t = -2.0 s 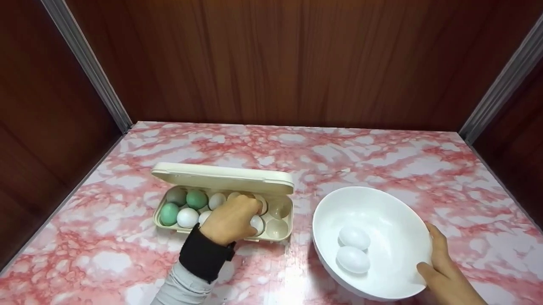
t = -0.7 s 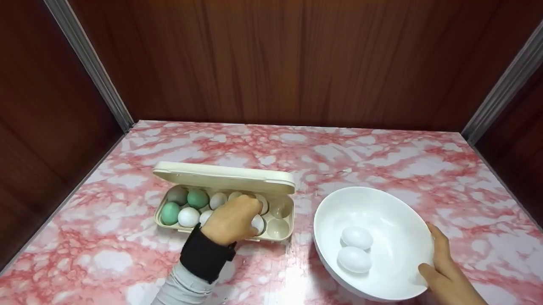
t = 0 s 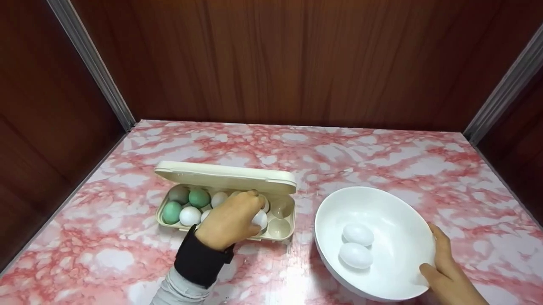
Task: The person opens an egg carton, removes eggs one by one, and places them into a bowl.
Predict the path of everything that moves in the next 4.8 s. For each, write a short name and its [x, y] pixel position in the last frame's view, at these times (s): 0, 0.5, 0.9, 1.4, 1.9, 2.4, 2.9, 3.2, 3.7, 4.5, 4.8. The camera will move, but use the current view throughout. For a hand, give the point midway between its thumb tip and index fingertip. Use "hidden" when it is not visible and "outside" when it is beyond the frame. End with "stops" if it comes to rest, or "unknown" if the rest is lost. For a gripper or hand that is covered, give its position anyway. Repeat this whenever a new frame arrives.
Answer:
white egg: [260, 220] [263, 217] [268, 216] [275, 218] [285, 217] [297, 214] [311, 217] [318, 219] [337, 221] [368, 235] [386, 248]
left hand: [263, 217] [267, 216] [270, 216] [276, 218] [288, 216] [298, 213] [314, 216] [319, 218] [336, 221] [368, 234] [385, 245]

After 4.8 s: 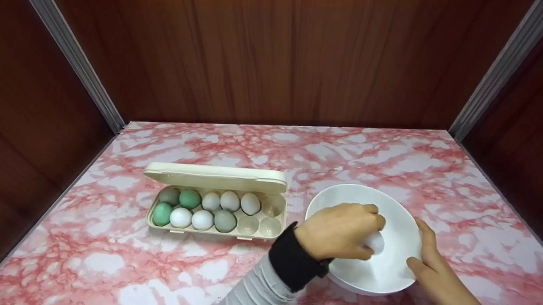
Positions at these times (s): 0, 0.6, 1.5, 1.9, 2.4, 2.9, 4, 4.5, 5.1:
white egg: [373, 242] [386, 255] [379, 260] [378, 260] [377, 256] [372, 254] stops
left hand: [373, 240] [385, 254] [378, 259] [377, 256] [378, 245] [376, 228] [296, 209] [272, 204] [260, 204]

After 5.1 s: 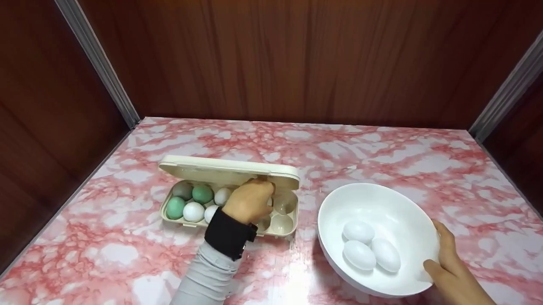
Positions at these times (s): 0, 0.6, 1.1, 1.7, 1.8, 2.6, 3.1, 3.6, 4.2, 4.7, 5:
white egg: hidden hidden hidden [270, 203] [270, 203] [272, 206] [279, 208] [289, 213] [300, 215] [308, 213] [312, 214]
left hand: [272, 201] [271, 193] [270, 194] [268, 194] [268, 193] [273, 200] [282, 211] [289, 212] [298, 209] [307, 210] [311, 210]

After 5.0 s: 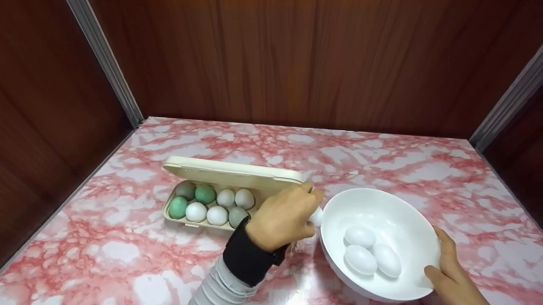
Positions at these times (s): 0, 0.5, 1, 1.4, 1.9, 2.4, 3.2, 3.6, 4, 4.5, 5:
white egg: [316, 217] [322, 214] [344, 213] [357, 213] [373, 218] [384, 222] [388, 232] [386, 235] [381, 239] stops
left hand: [315, 213] [322, 210] [343, 210] [358, 209] [373, 214] [382, 218] [389, 229] [384, 231] [378, 234] [373, 234] [373, 232]

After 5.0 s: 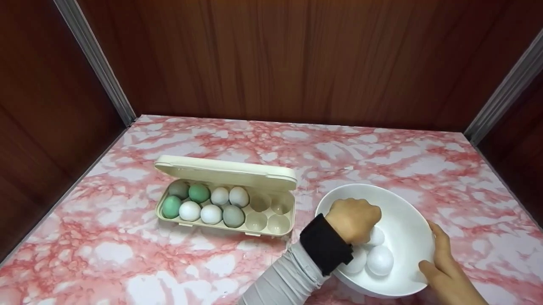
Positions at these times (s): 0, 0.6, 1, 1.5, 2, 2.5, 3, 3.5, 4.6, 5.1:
left hand: [368, 228] [368, 221] [365, 210] [339, 205] [303, 206] [272, 202] [244, 207] [238, 211] [241, 208] [237, 212]

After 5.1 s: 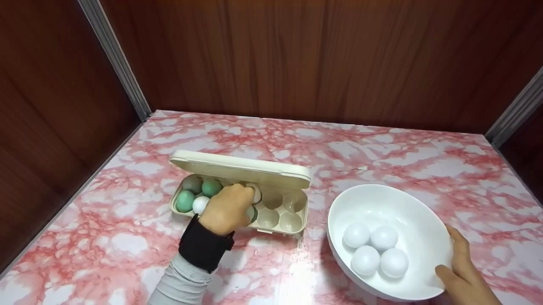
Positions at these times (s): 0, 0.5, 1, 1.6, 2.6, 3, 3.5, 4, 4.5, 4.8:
gray egg: [250, 213] [249, 210] [251, 211] [260, 211] [287, 204] [303, 204] [332, 203] [364, 208] [403, 222] [421, 233]
left hand: [250, 208] [249, 208] [258, 211] [261, 209] [289, 202] [306, 200] [335, 198] [367, 206] [404, 219] [421, 228]

